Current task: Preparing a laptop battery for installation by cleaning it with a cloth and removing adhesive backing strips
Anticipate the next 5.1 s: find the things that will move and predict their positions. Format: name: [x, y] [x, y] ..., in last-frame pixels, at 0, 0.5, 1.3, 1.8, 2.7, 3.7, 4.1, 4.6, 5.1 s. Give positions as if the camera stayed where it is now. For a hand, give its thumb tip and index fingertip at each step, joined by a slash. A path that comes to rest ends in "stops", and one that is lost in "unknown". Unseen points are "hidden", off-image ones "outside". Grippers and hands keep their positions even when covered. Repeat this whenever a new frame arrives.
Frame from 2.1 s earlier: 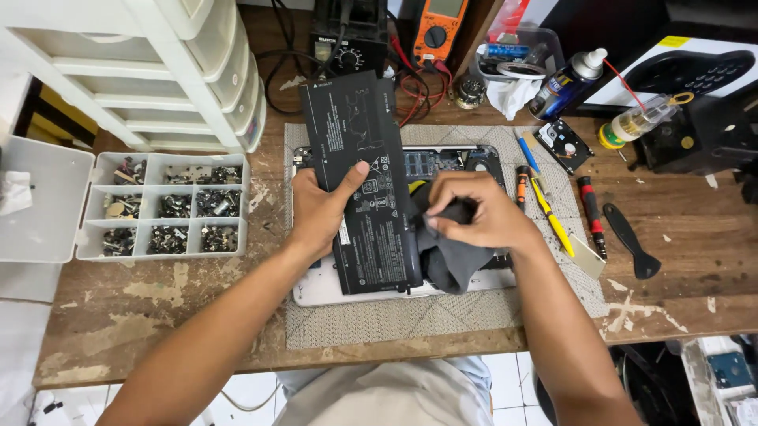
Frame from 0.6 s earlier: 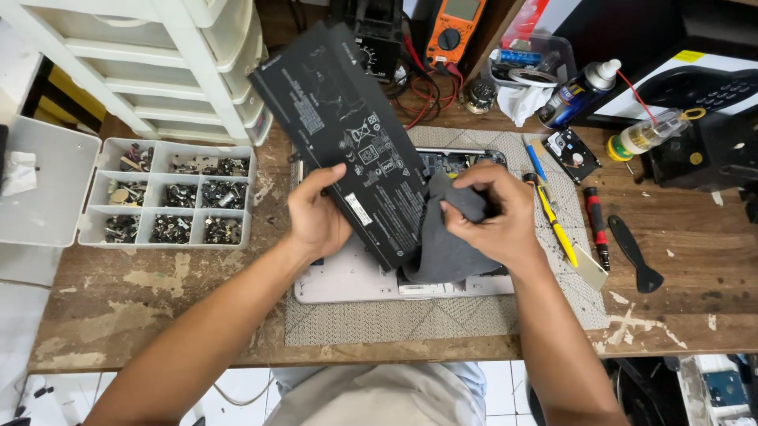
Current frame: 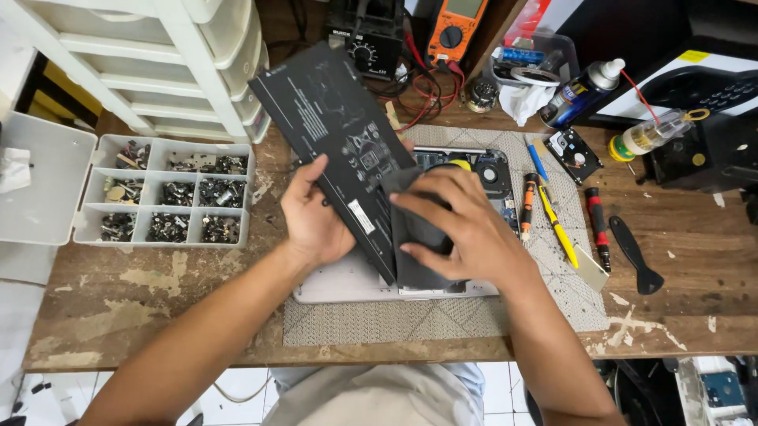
black laptop battery: [343, 160] [324, 141] [307, 130] [316, 135] [370, 170] [368, 217] [366, 216] [340, 192] [369, 188]
gray and yellow cloth: [424, 237] [422, 246] [427, 241] [427, 234] [413, 242] [361, 247] [368, 196] [395, 281] [476, 222]
left hand: [327, 145]/[381, 128] [296, 145]/[333, 129] [280, 147]/[312, 125] [297, 148]/[327, 133] [322, 171]/[381, 155] [324, 170]/[403, 179] [326, 176]/[397, 188] [279, 133]/[383, 150] [311, 130]/[363, 144]
right hand: [404, 240]/[396, 201] [409, 241]/[393, 229] [425, 211]/[412, 184] [417, 212]/[406, 190] [405, 209]/[406, 190] [339, 173]/[330, 151] [356, 118]/[351, 96] [363, 224]/[349, 208] [455, 164]/[468, 145]

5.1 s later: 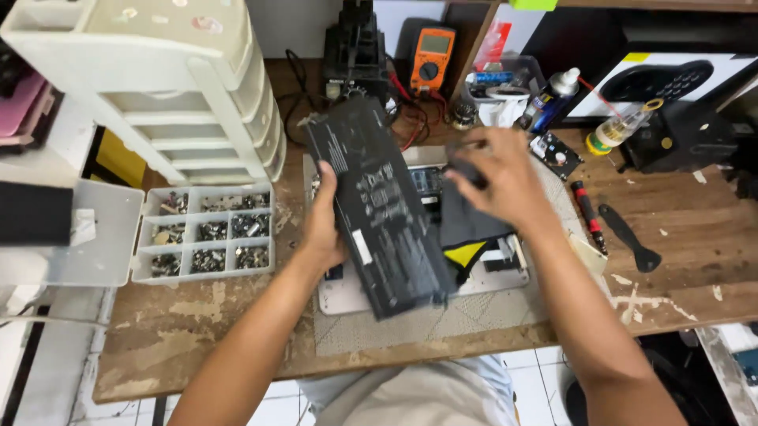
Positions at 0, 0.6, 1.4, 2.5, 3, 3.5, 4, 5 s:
black laptop battery: [377, 204] [375, 240] [402, 287] [392, 254] stops
gray and yellow cloth: [471, 219] [488, 184] stops
left hand: [324, 160]/[367, 169] [398, 227]/[415, 240] [415, 236]/[422, 233] [390, 213]/[383, 195] [392, 213]/[383, 196] [391, 210]/[379, 194] [395, 214]/[396, 197] [395, 207]/[401, 196]
right hand: [447, 173]/[456, 157] [446, 190]/[442, 184] [437, 216]/[421, 215] outside outside outside [521, 2]/[528, 4] [409, 180]/[406, 178]

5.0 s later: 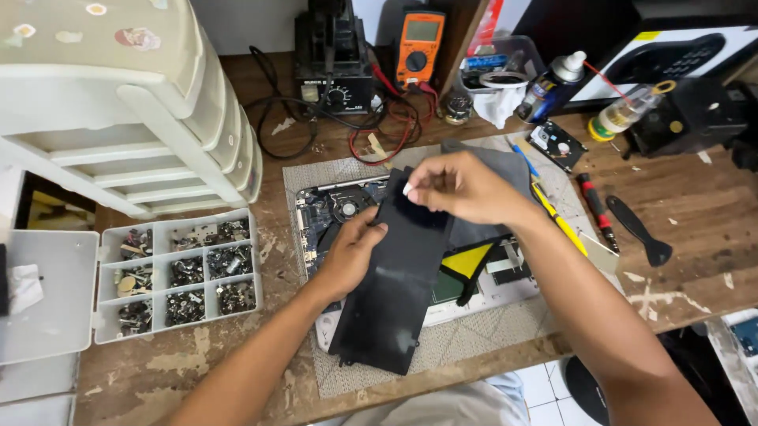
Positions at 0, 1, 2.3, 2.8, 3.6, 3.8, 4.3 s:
small white adhesive strip: [407, 189] [398, 199] [388, 213] [390, 213] [394, 213] [395, 215] [394, 220]
left hand: [394, 223]/[398, 208] [394, 229]/[396, 200] [392, 234]/[384, 220] [394, 234]/[389, 215] [389, 230]/[391, 213] [390, 230]/[391, 215] [395, 232]/[394, 220]
right hand: [410, 198]/[407, 196] [402, 207]/[395, 197] [395, 207]/[393, 180] [394, 211]/[394, 186] [406, 216]/[414, 190] [400, 218]/[415, 191] [402, 224]/[418, 200]

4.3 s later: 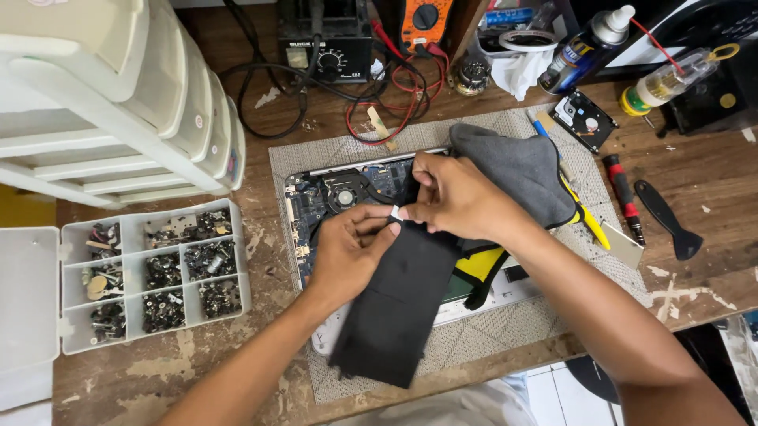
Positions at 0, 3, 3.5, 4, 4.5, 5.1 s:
black laptop battery: [403, 284] [405, 269] [403, 268] [402, 264] [412, 258] [416, 256]
small white adhesive strip: hidden hidden hidden hidden [444, 170] [412, 223]
left hand: [397, 226]/[396, 212] [377, 210]/[378, 207] [374, 211]/[376, 208] [373, 210]/[372, 204] [390, 257]/[391, 191] [397, 249]/[390, 224]

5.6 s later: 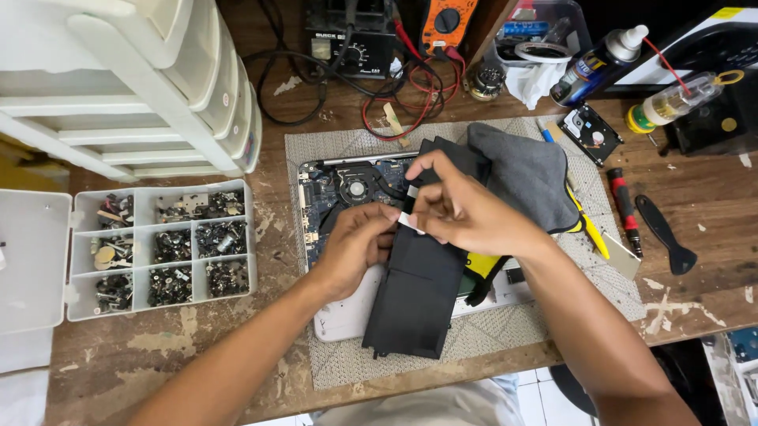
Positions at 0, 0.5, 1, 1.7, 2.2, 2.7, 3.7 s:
black laptop battery: [426, 254] [424, 254] [424, 255] [433, 263] [440, 265] [442, 266] [433, 262]
small white adhesive strip: [406, 220] [400, 220] [400, 221] [413, 235] [414, 240] [416, 244] [409, 233]
left hand: [399, 213]/[406, 217] [405, 217]/[414, 217] [403, 218]/[411, 214] [410, 229]/[413, 231] [407, 236]/[408, 232] [409, 240]/[411, 239] [403, 235]/[402, 229]
right hand: [417, 225]/[408, 179] [410, 223]/[401, 184] [411, 225]/[401, 188] [425, 236]/[414, 203] [423, 237]/[424, 208] [423, 241]/[431, 215] [580, 78]/[596, 68]

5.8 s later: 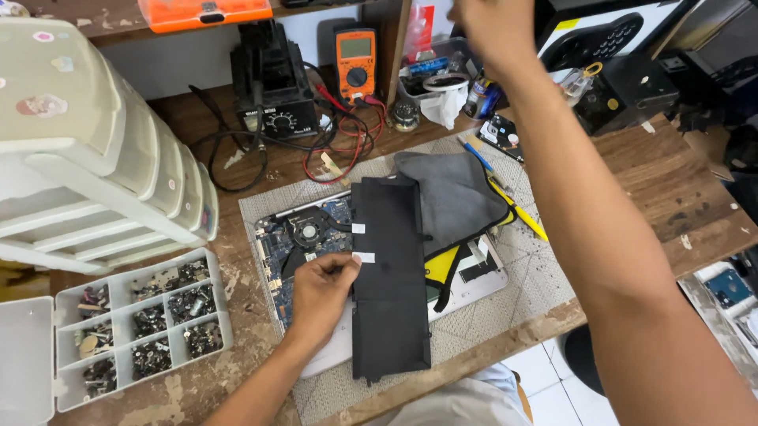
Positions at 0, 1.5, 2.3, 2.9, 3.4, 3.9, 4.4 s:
black laptop battery: [390, 277] [389, 276] [390, 274] [392, 277] [392, 277] [402, 277] [405, 280]
small white adhesive strip: hidden [365, 265] [362, 253] [364, 287] [368, 288] [376, 290] [380, 296]
left hand: [358, 257]/[364, 258] [362, 264]/[362, 263] [342, 253]/[349, 250] [353, 285]/[345, 250] [360, 292]/[349, 253] [371, 295]/[359, 266] [376, 300]/[365, 270]
right hand: outside [376, 275]/[374, 272] [378, 257]/[377, 261] [380, 288]/[381, 290] [382, 289]/[382, 293] [388, 291]/[388, 297] [393, 295]/[392, 301]

